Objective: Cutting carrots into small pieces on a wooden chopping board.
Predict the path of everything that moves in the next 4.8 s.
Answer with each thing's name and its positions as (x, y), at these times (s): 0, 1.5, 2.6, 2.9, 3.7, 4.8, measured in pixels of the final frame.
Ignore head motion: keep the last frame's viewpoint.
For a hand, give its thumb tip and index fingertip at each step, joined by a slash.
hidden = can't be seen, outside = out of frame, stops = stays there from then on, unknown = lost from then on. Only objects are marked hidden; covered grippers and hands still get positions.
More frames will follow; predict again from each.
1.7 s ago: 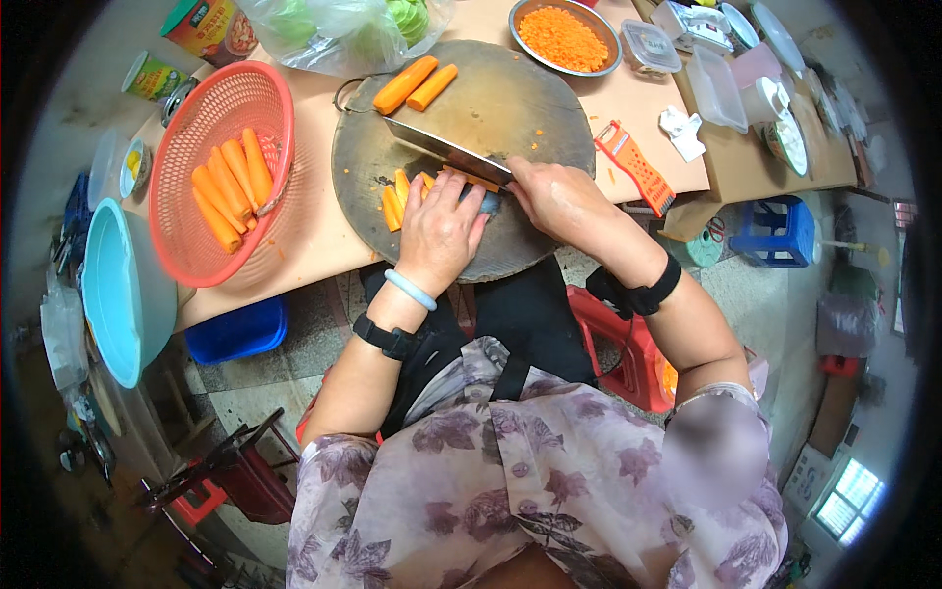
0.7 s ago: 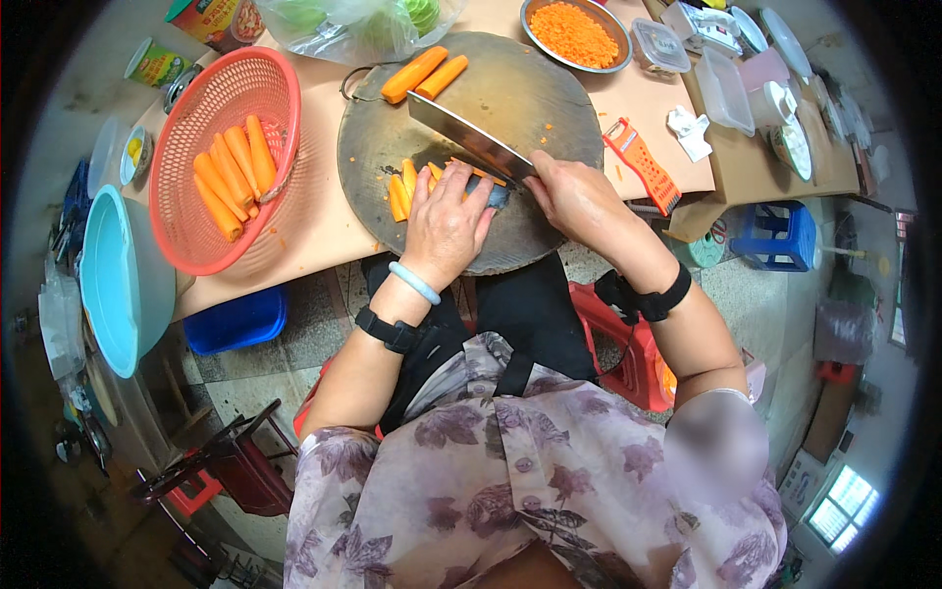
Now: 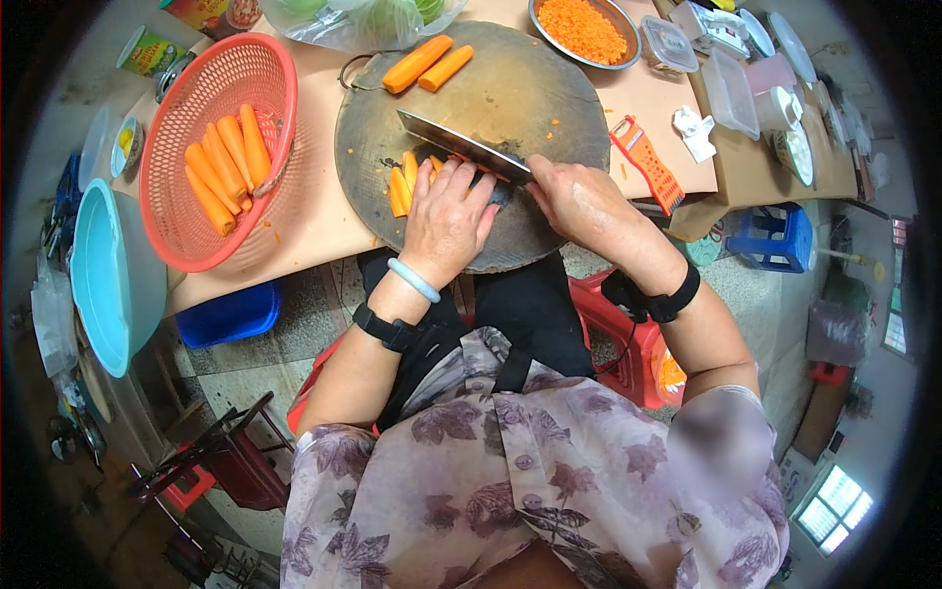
steel cleaver: (465, 147) (492, 141) (441, 137) (450, 149) stops
bunch of thin carrot strips: (474, 168) (455, 172) (465, 171) (465, 170) (467, 173) (479, 161)
left hand: (489, 210)/(493, 177) (457, 218)/(462, 191) (472, 205)/(472, 186) stops
right hand: (535, 186)/(542, 180) (544, 191)/(554, 186) (508, 189)/(510, 180) (514, 196)/(520, 191) (509, 201)/(522, 194) (506, 198)/(511, 191)

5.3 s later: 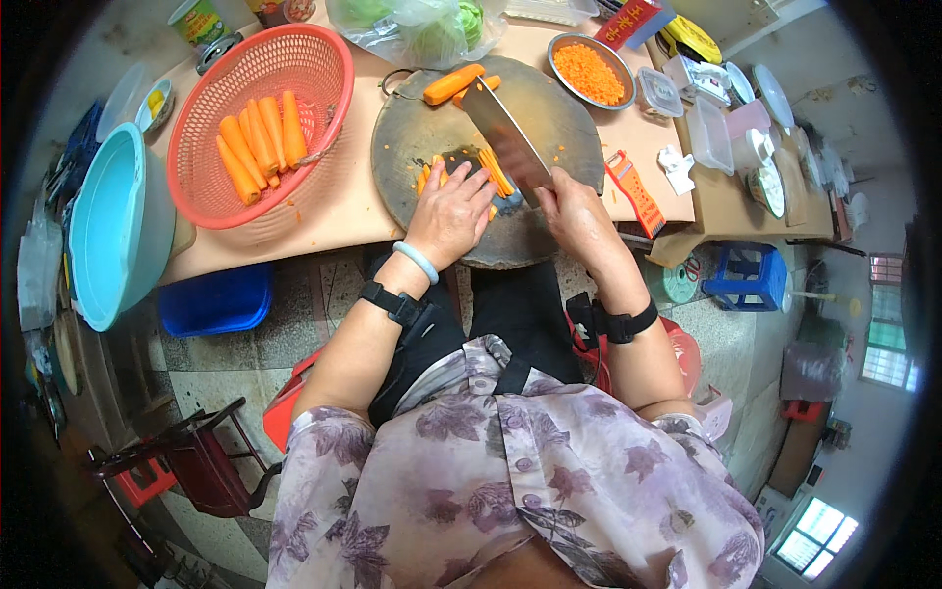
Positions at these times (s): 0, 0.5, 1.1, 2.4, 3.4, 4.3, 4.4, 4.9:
steel cleaver: (508, 141) (497, 165) (512, 163) (514, 163) hidden (498, 158) (492, 150) (497, 161)
bunch of thin carrot strips: (496, 172) (514, 162) (487, 158) (487, 158) (487, 158) (494, 160) (505, 162) (506, 161)
carrot slab: (489, 212) (471, 196) (471, 194) (495, 204) (422, 142) (427, 157) stops
left hand: (485, 207)/(493, 186) (467, 227)/(474, 210) (470, 232)/(479, 218) (505, 210)/(498, 189) (452, 180)/(456, 161) (486, 192)/(494, 170) (486, 191)/(493, 169) unknown
right hand: (537, 189)/(546, 186) (536, 216)/(546, 213) (547, 214)/(557, 213) (549, 214)/(560, 214) unknown

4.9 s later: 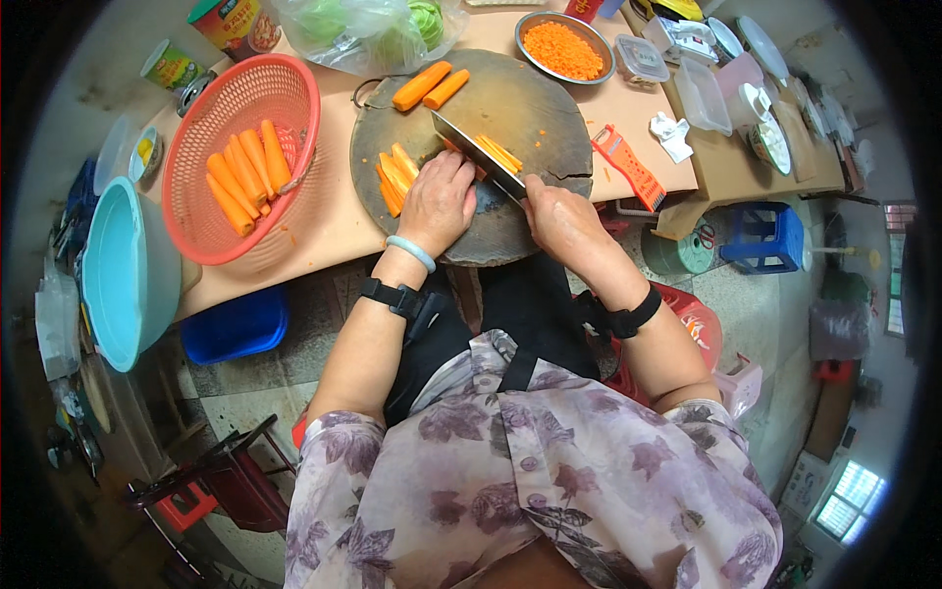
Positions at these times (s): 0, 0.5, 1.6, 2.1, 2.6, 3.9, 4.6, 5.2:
steel cleaver: (480, 156) (472, 144) (461, 140) (464, 149) (468, 143) (522, 137) (510, 136) (526, 133)
right hand: (528, 202)/(537, 195) (523, 189)/(527, 184) (515, 189)/(517, 184) (517, 194)/(522, 191) (514, 193)/(521, 188) (553, 187)/(564, 187) (544, 185)/(556, 185) (560, 183)/(564, 182)

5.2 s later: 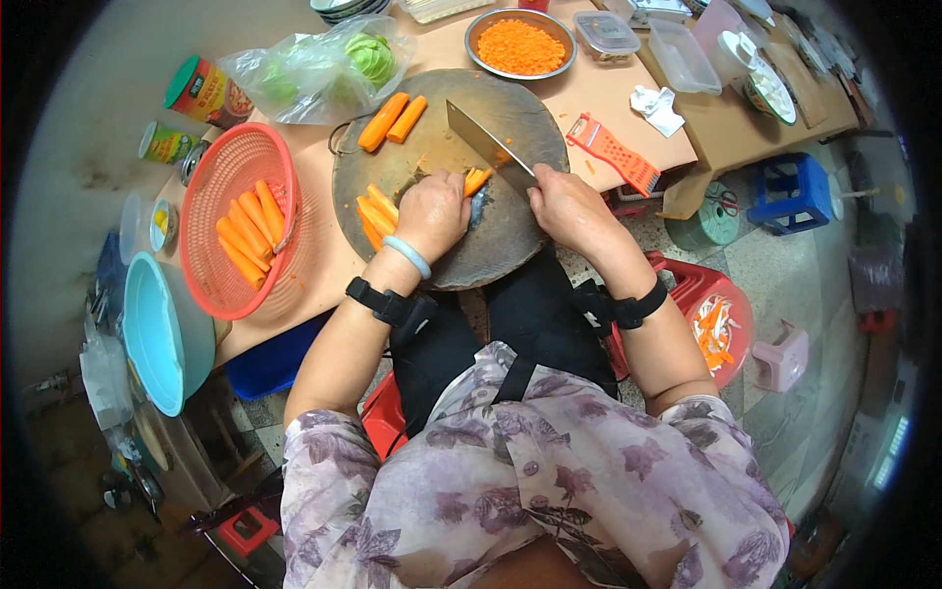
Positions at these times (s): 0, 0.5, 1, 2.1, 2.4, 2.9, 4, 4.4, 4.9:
steel cleaver: (490, 146) (473, 156) (448, 181) (495, 136) (467, 155) (452, 157) (427, 158) stops
left hand: (465, 200)/(460, 187) (469, 198)/(450, 184) (461, 201)/(452, 184) (445, 189)/(444, 181) (445, 196)/(441, 193) (469, 203)/(460, 188) (466, 199)/(460, 198) stops
right hand: (534, 190)/(541, 187) (522, 199)/(530, 196) (506, 221)/(506, 215) (541, 187)/(550, 188) (519, 185)/(533, 183) (509, 188)/(520, 183) (484, 182)/(491, 179) (482, 184)/(489, 181) (476, 187)/(486, 182)

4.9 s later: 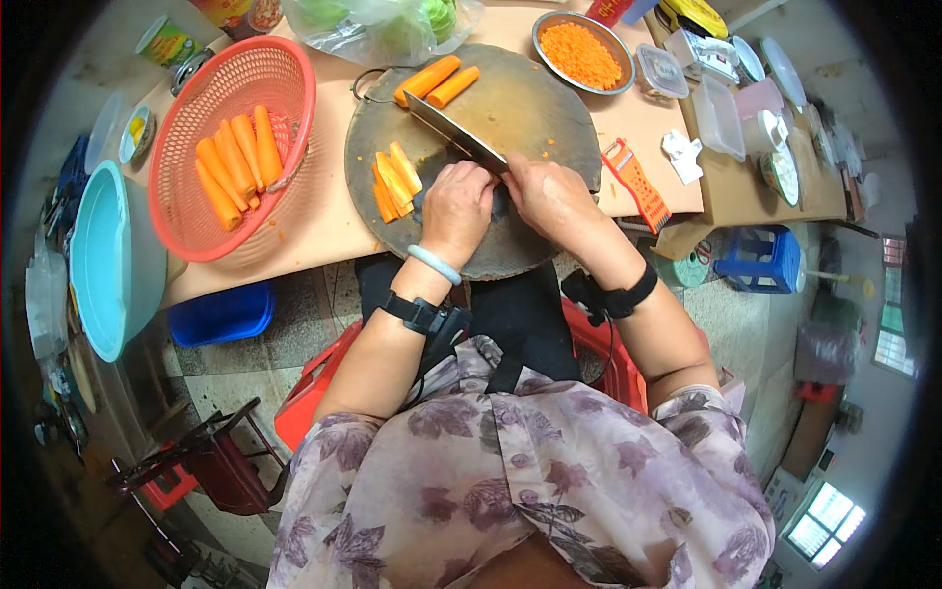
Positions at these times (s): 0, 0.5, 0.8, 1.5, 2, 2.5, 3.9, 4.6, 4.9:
steel cleaver: (458, 133) (450, 135) (462, 130) (452, 138) (458, 134) (447, 138) (449, 141) (441, 148) (459, 141)
left hand: (490, 185)/(486, 184) (487, 185)/(485, 182) (486, 193)/(484, 184) (474, 197)/(472, 196) (476, 198)/(474, 195) unknown
right hand: (507, 179)/(518, 177) (509, 180)/(516, 179) (508, 176)/(518, 175) (507, 183)/(514, 180) (508, 184)/(515, 182) (497, 185)/(507, 182) (499, 191)/(507, 189) (493, 199)/(499, 196) (501, 189)/(509, 185)

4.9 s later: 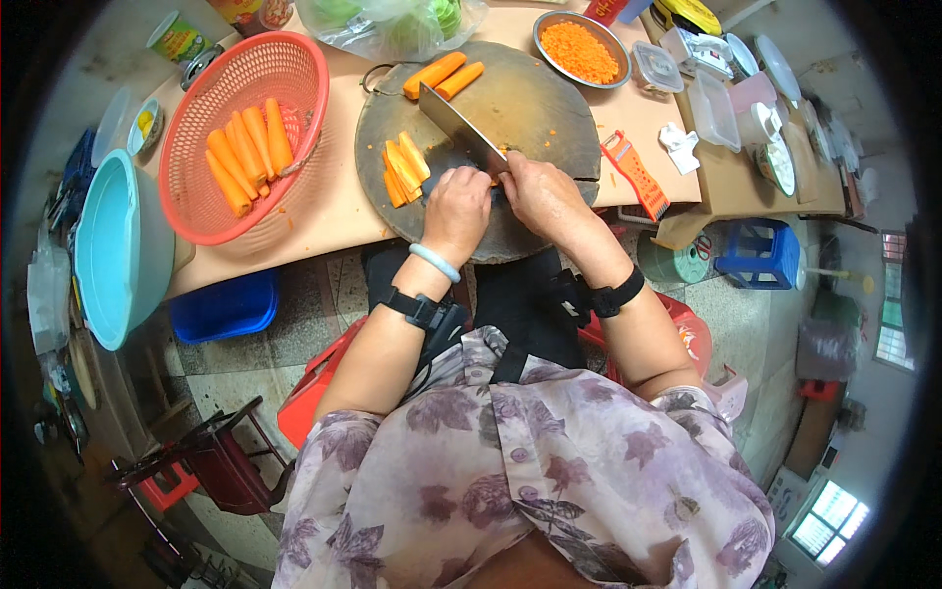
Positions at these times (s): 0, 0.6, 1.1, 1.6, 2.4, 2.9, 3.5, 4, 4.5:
steel cleaver: (464, 131) (466, 131) (464, 133) (456, 135) (447, 142) (468, 131) (458, 134) (488, 121) (478, 101)
bunch of thin carrot strips: (497, 162) (496, 180) (490, 176) (494, 157) (486, 159) (488, 179) (499, 169) stops
left hand: (484, 189)/(483, 185) (483, 198)/(482, 191) (480, 198)/(480, 194) (478, 199)/(479, 194) (470, 202)/(473, 197) (479, 193)/(480, 188) (467, 202)/(468, 197) (465, 142)/(461, 135) (461, 125)/(474, 120)
right hand: (505, 176)/(512, 173) (509, 176)/(517, 176) (506, 182)/(513, 180) (499, 184)/(507, 181) (492, 189)/(501, 186) (507, 178)/(514, 175) (497, 181)/(506, 180) (518, 163)/(515, 177) (503, 137)/(506, 157)

